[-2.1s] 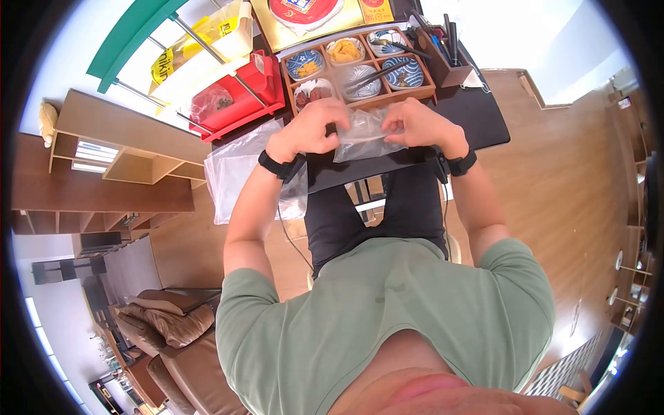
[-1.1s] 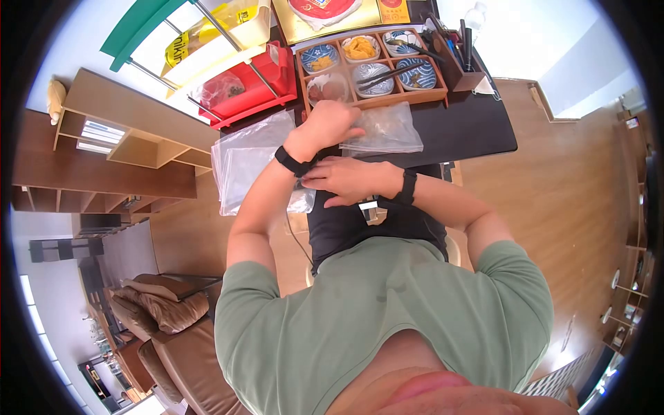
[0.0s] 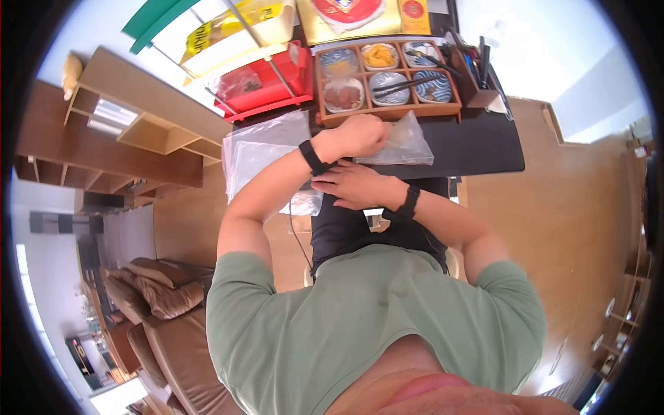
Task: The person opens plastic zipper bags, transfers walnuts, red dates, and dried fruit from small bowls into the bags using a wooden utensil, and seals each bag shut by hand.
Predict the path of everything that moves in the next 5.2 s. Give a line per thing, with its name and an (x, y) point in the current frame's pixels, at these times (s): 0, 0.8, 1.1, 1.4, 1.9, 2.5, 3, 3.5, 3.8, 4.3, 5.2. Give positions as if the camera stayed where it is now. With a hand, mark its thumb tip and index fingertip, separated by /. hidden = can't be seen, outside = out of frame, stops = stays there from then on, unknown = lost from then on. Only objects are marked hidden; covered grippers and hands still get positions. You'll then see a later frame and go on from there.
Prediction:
clear zipper bag of walnuts: (400, 141) (297, 87) (233, 94) (246, 82) (258, 73) (257, 70) (263, 71) (255, 74) stops
clear plastic zipper bag: (261, 164) (290, 181) (280, 178) (283, 179) (283, 178) (285, 178) (285, 177) (304, 181) (325, 157) (340, 150) (372, 155)
left hand: (378, 141)/(379, 137) (269, 96)/(264, 91) (226, 100)/(224, 98) (234, 89)/(233, 87) (243, 76)/(245, 67) (252, 63)/(251, 53) (253, 81)/(250, 71) (249, 158)/(242, 152) (275, 166)/(263, 164) (292, 147)/(293, 145) (344, 102)/(348, 100)
right hand: (339, 205)/(315, 185) (339, 203)/(317, 185) (338, 202)/(319, 186) (338, 203)/(317, 185) (338, 201)/(319, 185) (337, 203)/(317, 184) (333, 200)/(315, 181) (337, 175)/(337, 175) (371, 152)/(371, 150) (378, 153)/(380, 145) (385, 124)/(398, 115)

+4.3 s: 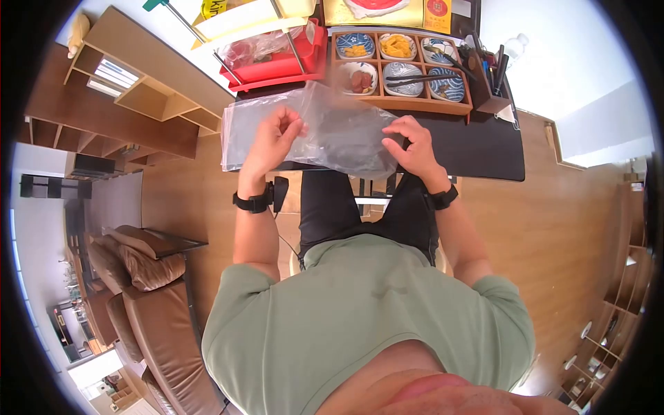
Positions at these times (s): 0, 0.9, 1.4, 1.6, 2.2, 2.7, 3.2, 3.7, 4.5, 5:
clear plastic zipper bag: (347, 133) (380, 142) (390, 139) (387, 132) (366, 119) (367, 122) (371, 125) (365, 133) (374, 132) (369, 138)
left hand: (298, 123)/(299, 121) (359, 84)/(364, 83) (364, 93)/(365, 93) (354, 87)/(354, 87) (340, 77)/(338, 77) (356, 89)/(362, 81) (342, 98)/(354, 94) (340, 103)/(349, 101) (345, 111)/(349, 106) (341, 111)/(342, 106)
right hand: (386, 141)/(388, 133) (398, 113)/(412, 106) (395, 106)/(404, 94) (409, 96)/(412, 84) (408, 90)/(422, 88) (397, 96)/(405, 93) (404, 97)/(410, 95) (407, 109)/(408, 97) (415, 106)/(411, 105) (412, 92)/(422, 82)

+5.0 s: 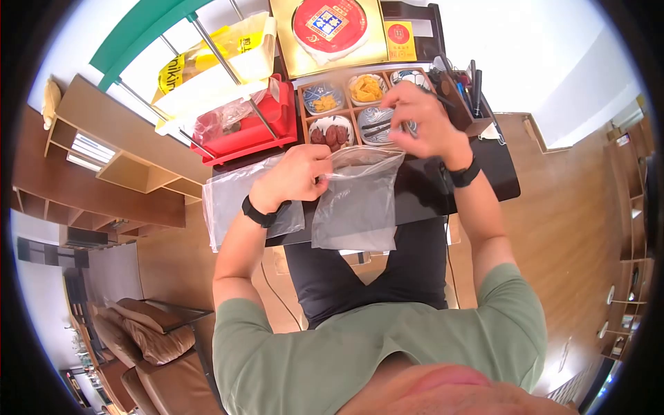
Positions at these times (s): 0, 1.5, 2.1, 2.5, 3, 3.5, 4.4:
clear plastic zipper bag: (357, 201) (355, 201) (379, 200) (370, 205) (366, 202) stops
dark wooden tongs: (382, 124) (396, 119) (393, 114) (392, 112) (400, 103) (395, 102) (402, 101)
left hand: (322, 178)/(322, 173) (324, 183)/(321, 176) (351, 176)/(348, 172) (344, 183)/(340, 174) (338, 182)/(335, 174) (334, 183)/(337, 176) (332, 181)/(333, 178)
right hand: (393, 144)/(402, 131) (411, 120)/(413, 109) (388, 115)/(388, 112) (387, 110)/(391, 111) (398, 93)/(398, 97) (399, 90)/(398, 95) (404, 85)/(401, 92)

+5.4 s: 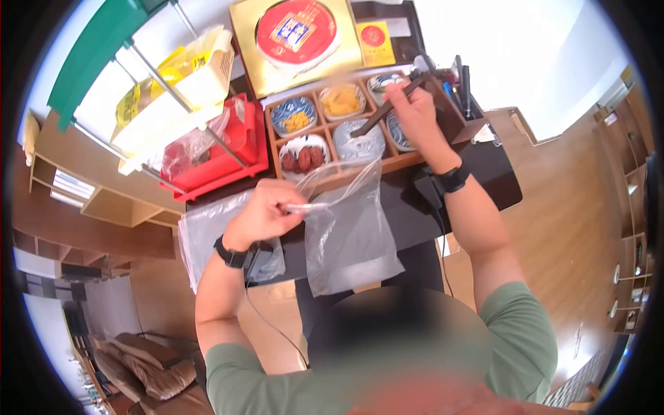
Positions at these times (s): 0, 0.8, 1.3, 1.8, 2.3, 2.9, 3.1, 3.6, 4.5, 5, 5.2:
clear plastic zipper bag: (348, 229) (341, 229) (336, 231) stops
dark wooden tongs: (386, 107) (385, 110) (380, 112) (346, 134) (339, 138) (337, 140) (337, 139) (333, 134) (329, 139) (331, 135) (334, 132)
right hand: (387, 87)/(384, 99) (387, 87)/(383, 98) (385, 91)/(381, 100) (354, 123)/(350, 126) (340, 132)/(339, 130) (340, 127)/(336, 132) (339, 129)/(336, 133) (333, 125)/(327, 130) (330, 135)/(330, 134) (329, 126)/(323, 119) (334, 121)/(327, 106)

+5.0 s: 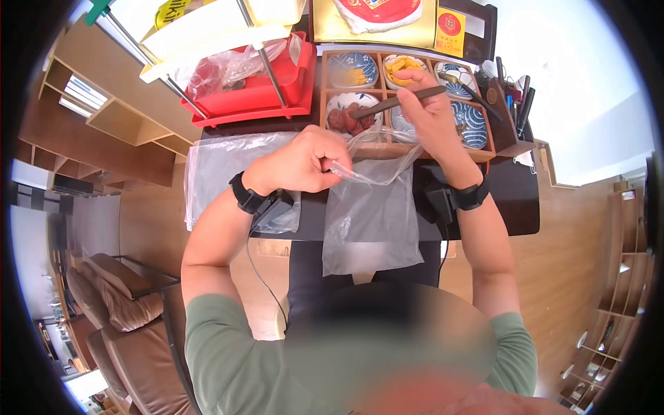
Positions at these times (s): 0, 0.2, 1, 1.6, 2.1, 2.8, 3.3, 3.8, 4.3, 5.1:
dark wooden tongs: (396, 102) (400, 100) (394, 112) (432, 107) (421, 129) (415, 107) (395, 113) (382, 120) (381, 122) (386, 118)
dried red date: hidden hidden hidden (365, 116) (367, 158) (377, 206) stops
right hand: (399, 93)/(394, 83) (405, 89)/(401, 72) (395, 113)/(394, 109) (423, 94)/(417, 94) (430, 121)/(424, 123) (418, 104)/(414, 100) (400, 114)/(396, 107) (385, 122)/(382, 114) (385, 124)/(381, 117) (391, 120)/(387, 114)

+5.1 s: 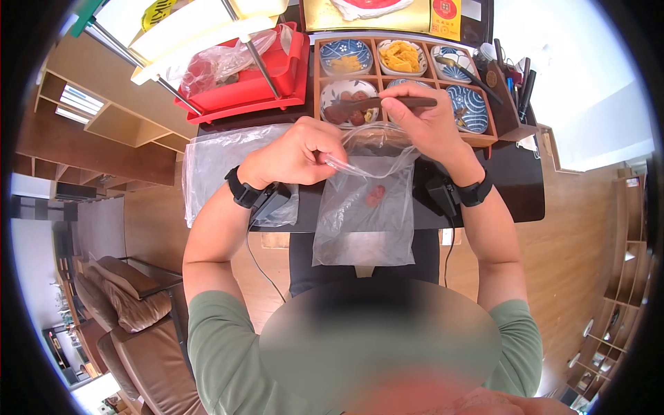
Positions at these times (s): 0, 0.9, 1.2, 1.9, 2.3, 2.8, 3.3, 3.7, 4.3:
dark wooden tongs: (381, 104) (391, 100) (391, 100) (366, 110) (381, 100) (426, 113) (416, 125) (412, 129) (409, 130)
dried red date: hidden (358, 99) (358, 99) (344, 101) (347, 93) (372, 140) (369, 149) (365, 154) (361, 155)
left hand: (333, 166)/(339, 166) (334, 166)/(340, 166) (334, 166)/(339, 166) (334, 166)/(341, 166) (335, 167)/(340, 166) (333, 165)/(339, 165) (336, 158)/(343, 156) (338, 161)/(350, 156) (340, 162)/(341, 157)
right hand: (385, 105)/(382, 100) (392, 104)/(393, 97) (393, 101)/(394, 95) (360, 120)/(363, 107) (376, 103)/(374, 95) (436, 101)/(428, 104) (417, 126)/(411, 126) (414, 136)/(407, 134) (410, 136)/(402, 135)

